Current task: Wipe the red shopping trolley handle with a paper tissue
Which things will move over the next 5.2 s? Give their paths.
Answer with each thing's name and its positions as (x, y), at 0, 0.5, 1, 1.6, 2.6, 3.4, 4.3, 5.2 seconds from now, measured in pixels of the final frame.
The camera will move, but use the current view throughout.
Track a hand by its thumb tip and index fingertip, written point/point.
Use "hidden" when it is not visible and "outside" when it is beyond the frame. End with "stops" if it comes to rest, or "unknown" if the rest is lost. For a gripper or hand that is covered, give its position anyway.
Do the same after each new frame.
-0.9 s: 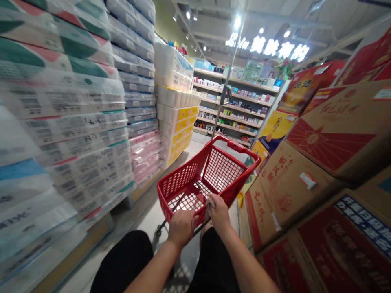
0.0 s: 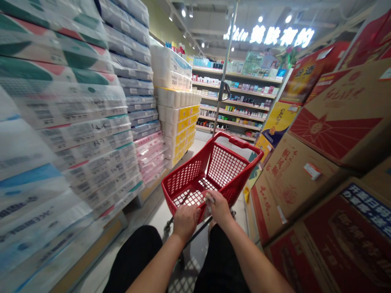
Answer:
crumpled paper tissue: (208, 203) (203, 205) (207, 201) (202, 208) (203, 207) (206, 225) (204, 223) (204, 215)
left hand: (198, 209)/(198, 211) (197, 209)/(196, 213) (198, 211)/(197, 214) (194, 211)/(193, 216) (191, 212)/(190, 216) (195, 215)/(196, 210) (193, 220)/(198, 208) (184, 216)/(188, 207)
right hand: (209, 200)/(204, 193) (206, 203)/(200, 195) (208, 200)/(204, 192) (207, 207)/(199, 199) (206, 205)/(200, 197) (208, 221)/(211, 207) (205, 221)/(202, 217) (204, 215)/(203, 211)

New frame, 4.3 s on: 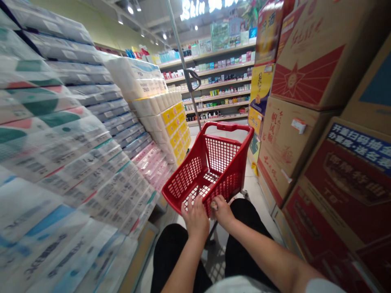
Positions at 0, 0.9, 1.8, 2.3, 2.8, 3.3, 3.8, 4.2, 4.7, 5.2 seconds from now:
red shopping trolley: (210, 169) (209, 169) (209, 172) (208, 173) (208, 175) (211, 178) (211, 180) (210, 180) (209, 184) (207, 182)
crumpled paper tissue: (213, 207) (211, 200) (217, 199) (216, 195) (216, 205) (215, 206) (210, 208) (213, 205) (211, 213) (210, 207)
left hand: (201, 207)/(203, 196) (193, 207)/(194, 199) (204, 199)/(201, 192) (200, 206)/(198, 198) (200, 208)/(199, 199) (201, 213)/(199, 203) (201, 215)/(200, 205) (200, 216)/(199, 206) (196, 221)/(195, 211) (195, 220)/(194, 210)
right hand: (213, 205)/(210, 202) (211, 200)/(208, 197) (216, 195)/(214, 193) (218, 194)/(217, 192) (218, 193)/(218, 194) (218, 203)/(216, 198) (212, 203)/(212, 200) (212, 200)/(211, 196) (212, 205)/(212, 202) (213, 201)/(212, 196)

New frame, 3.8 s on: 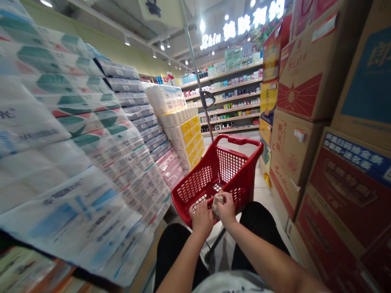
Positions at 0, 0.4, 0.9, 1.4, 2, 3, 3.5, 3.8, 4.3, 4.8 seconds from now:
crumpled paper tissue: (217, 203) (219, 200) (217, 207) (216, 201) (223, 213) (216, 212) (216, 212) (219, 216) (222, 207) (221, 198)
right hand: (219, 199)/(219, 197) (218, 196)/(218, 193) (219, 201)/(218, 198) (219, 197)/(218, 192) (223, 198)/(222, 197) (216, 205)/(213, 204) (218, 198)/(215, 195) (220, 201)/(217, 198) (225, 192)/(224, 191) (221, 200)/(223, 190)

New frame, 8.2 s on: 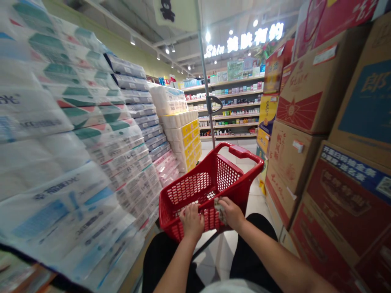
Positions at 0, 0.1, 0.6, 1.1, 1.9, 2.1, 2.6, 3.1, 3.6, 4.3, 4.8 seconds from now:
crumpled paper tissue: (219, 210) (218, 207) (217, 205) (213, 204) (214, 205) (216, 211) (213, 211) (216, 212) (216, 214) (214, 218) (217, 214)
right hand: (223, 208)/(216, 202) (223, 206)/(215, 199) (221, 201)/(213, 193) (214, 203)/(212, 193) (216, 204)/(210, 198) (216, 207)/(211, 202) (219, 208)/(212, 203) (222, 209)/(216, 206) (221, 209)/(214, 205) (216, 211)/(210, 210) unknown

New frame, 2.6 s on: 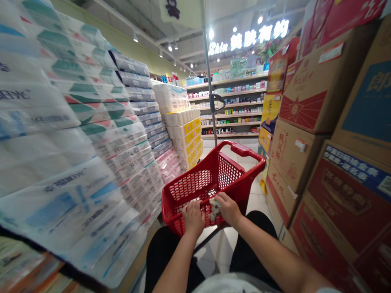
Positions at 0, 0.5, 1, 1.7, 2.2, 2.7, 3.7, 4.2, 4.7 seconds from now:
crumpled paper tissue: (214, 208) (218, 209) (218, 211) (216, 215) (219, 212) (222, 208) (228, 206) (227, 192) (228, 193)

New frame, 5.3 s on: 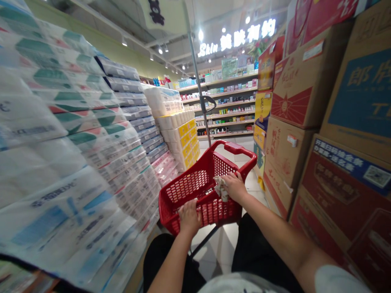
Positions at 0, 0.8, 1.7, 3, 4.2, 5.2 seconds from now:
crumpled paper tissue: (221, 188) (213, 189) (222, 193) (219, 212) (216, 202) (214, 198)
left hand: (197, 211)/(197, 200) (216, 198)/(212, 180) (219, 191)/(220, 184) (218, 199)/(220, 198) (207, 195)/(212, 185) (212, 194)/(214, 186)
right hand: (224, 185)/(219, 181) (213, 188)/(210, 176) (228, 182)/(227, 182) (223, 182)/(225, 186) stops

